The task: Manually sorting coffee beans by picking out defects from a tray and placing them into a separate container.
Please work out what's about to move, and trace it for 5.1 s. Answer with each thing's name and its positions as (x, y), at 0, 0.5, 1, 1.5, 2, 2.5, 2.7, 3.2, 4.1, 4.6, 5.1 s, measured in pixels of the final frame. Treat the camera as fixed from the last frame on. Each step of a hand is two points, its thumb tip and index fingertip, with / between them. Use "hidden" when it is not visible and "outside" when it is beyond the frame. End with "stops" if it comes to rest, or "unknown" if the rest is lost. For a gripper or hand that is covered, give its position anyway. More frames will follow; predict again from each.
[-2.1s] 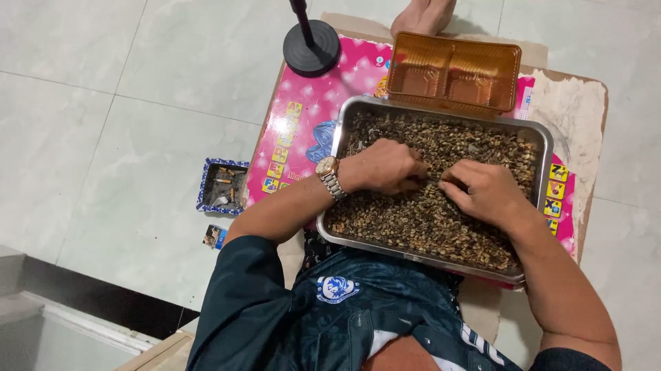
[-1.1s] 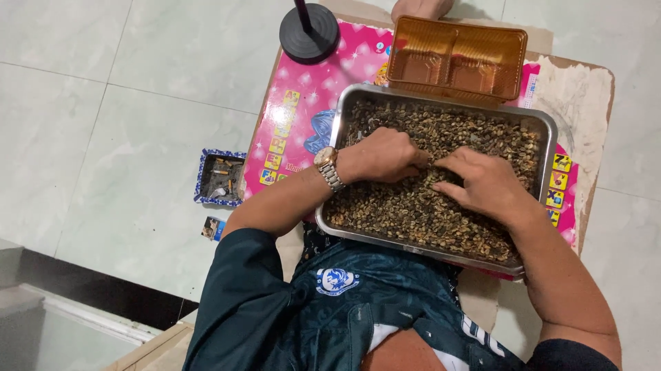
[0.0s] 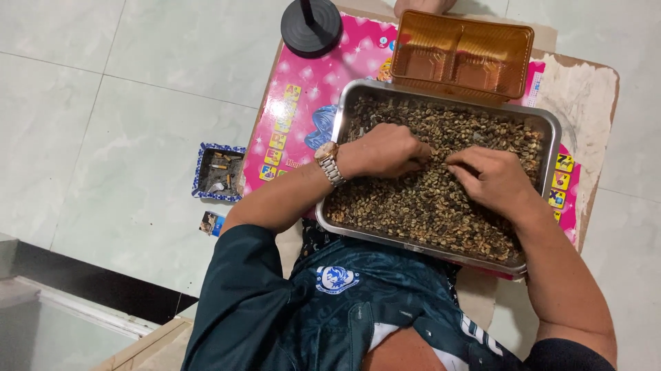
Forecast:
left hand: (415, 167)/(417, 162) (428, 155)/(426, 156) (413, 168)/(415, 164) (414, 159)/(416, 163) (410, 176)/(410, 167) (425, 148)/(426, 153) (419, 168)/(423, 154) (432, 153)/(424, 152) (435, 158)/(408, 163) (416, 171)/(425, 162) (424, 152)/(419, 157)
right hand: (452, 169)/(450, 164) (450, 172)/(452, 169) (458, 170)/(450, 164) (449, 169)/(449, 166) (445, 178)/(444, 169) (453, 162)/(446, 159) (455, 161)/(448, 155) (435, 179)/(439, 155) (452, 165)/(442, 163) (447, 169)/(443, 159) (444, 170)/(443, 170)

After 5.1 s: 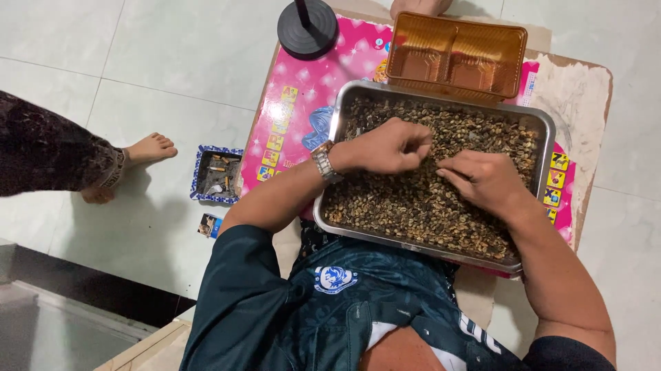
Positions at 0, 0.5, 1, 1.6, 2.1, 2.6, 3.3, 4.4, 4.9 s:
left hand: (422, 153)/(417, 158) (410, 173)/(412, 169) (439, 160)/(423, 157) (428, 170)/(417, 168) (421, 164)/(422, 166) (414, 167)/(410, 165) (419, 160)/(417, 154) (421, 169)/(423, 155) (431, 156)/(419, 151)
right hand: (442, 171)/(441, 171) (446, 167)/(449, 164) (445, 170)/(448, 171) (435, 180)/(439, 157) (446, 165)/(446, 161) (441, 175)/(445, 170) (438, 179)/(444, 155) (439, 175)/(441, 153) (447, 160)/(447, 154)

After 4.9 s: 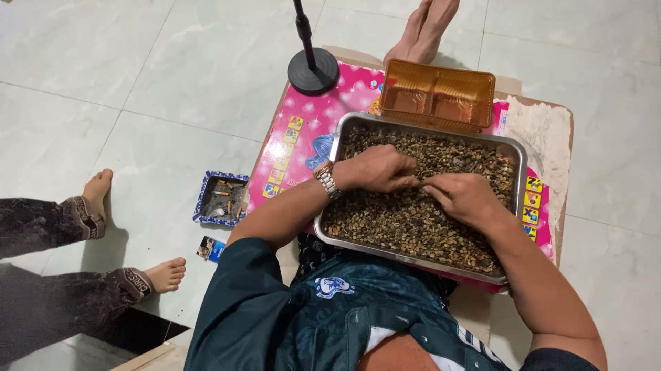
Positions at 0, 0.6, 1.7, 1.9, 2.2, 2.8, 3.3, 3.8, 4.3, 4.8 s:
left hand: (415, 182)/(404, 179) (412, 176)/(405, 173) (403, 180)/(399, 178) (405, 183)/(401, 180) (406, 185)/(404, 179) (399, 191)/(395, 180) (391, 183)/(390, 178) (409, 180)/(399, 173) (407, 182)/(396, 177) (402, 191)/(402, 183)
right hand: (429, 187)/(428, 182) (428, 188)/(433, 184) (428, 198)/(430, 174) (427, 199)/(428, 175) (428, 198)/(433, 173) (421, 202)/(424, 181) (423, 186)/(424, 178) (425, 186)/(430, 183) (426, 186)/(427, 175) (421, 187)/(432, 185)

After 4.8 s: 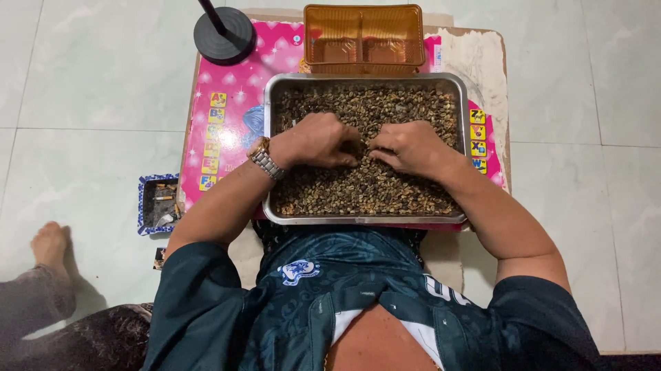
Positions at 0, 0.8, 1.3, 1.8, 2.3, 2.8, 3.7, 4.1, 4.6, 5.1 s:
small bunch of dark coffee beans: hidden (352, 131) (349, 124) (355, 7) (343, 48) stops
small bunch of dark coffee beans: hidden (375, 145) (381, 140) (393, 9) (370, 49) stops
left hand: (353, 159)/(352, 152) (346, 134)/(352, 130) (340, 126)/(351, 129) (351, 9)/(365, 4) (351, 132)/(352, 120) (358, 124)/(363, 123) (349, 124)/(348, 123) (353, 137)/(350, 127) (360, 109)/(350, 110) (344, 114)/(352, 118)
right hand: (371, 153)/(381, 149) (373, 145)/(397, 152) (376, 141)/(395, 143) (390, 10)/(397, 15) (370, 130)/(368, 107) (379, 121)/(375, 121) (377, 124)/(380, 123) (378, 137)/(381, 129) (374, 127)/(375, 126) (380, 122)/(370, 116)

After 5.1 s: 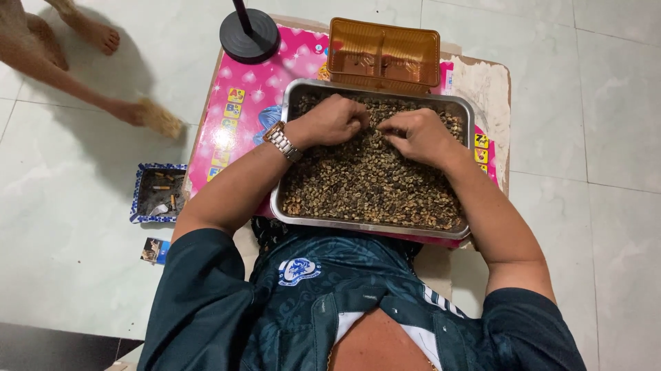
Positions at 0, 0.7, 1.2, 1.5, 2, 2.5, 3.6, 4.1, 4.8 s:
left hand: (355, 125)/(362, 130) (366, 143)/(365, 136) (364, 149)/(360, 143) (364, 138)/(356, 136) (362, 147)/(363, 143) (366, 142)/(359, 138) (367, 146)/(353, 138) (362, 145)/(363, 142) (374, 127)/(360, 128)
right hand: (388, 135)/(380, 129) (388, 134)/(385, 134) (400, 135)/(390, 139) (401, 134)/(398, 141) (387, 153)/(387, 149) (386, 134)/(400, 146) (383, 131)/(408, 146) (383, 156)/(386, 150) (385, 135)/(393, 139)

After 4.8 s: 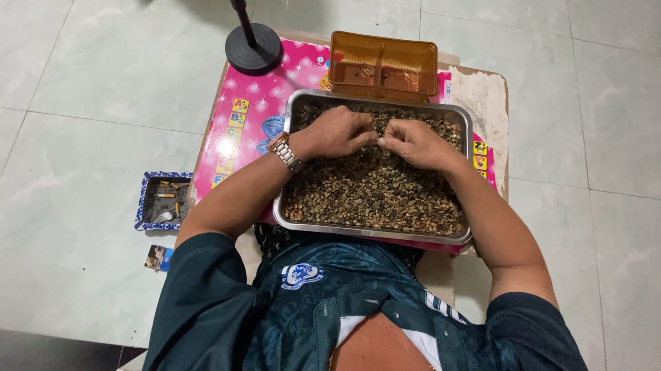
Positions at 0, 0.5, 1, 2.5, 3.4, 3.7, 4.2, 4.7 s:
left hand: (373, 136)/(359, 136) (365, 105)/(367, 110) (390, 93)/(395, 87) (358, 150)/(360, 148) (362, 154)/(362, 145) (357, 154)/(357, 153) (365, 131)/(367, 132) (361, 154)/(363, 153)
right hand: (384, 143)/(391, 147) (383, 172)/(379, 154) (379, 169)/(380, 157) (380, 168)/(378, 162) (376, 162)/(379, 152) (380, 161)/(383, 159) (390, 126)/(387, 131) (379, 163)/(380, 158)

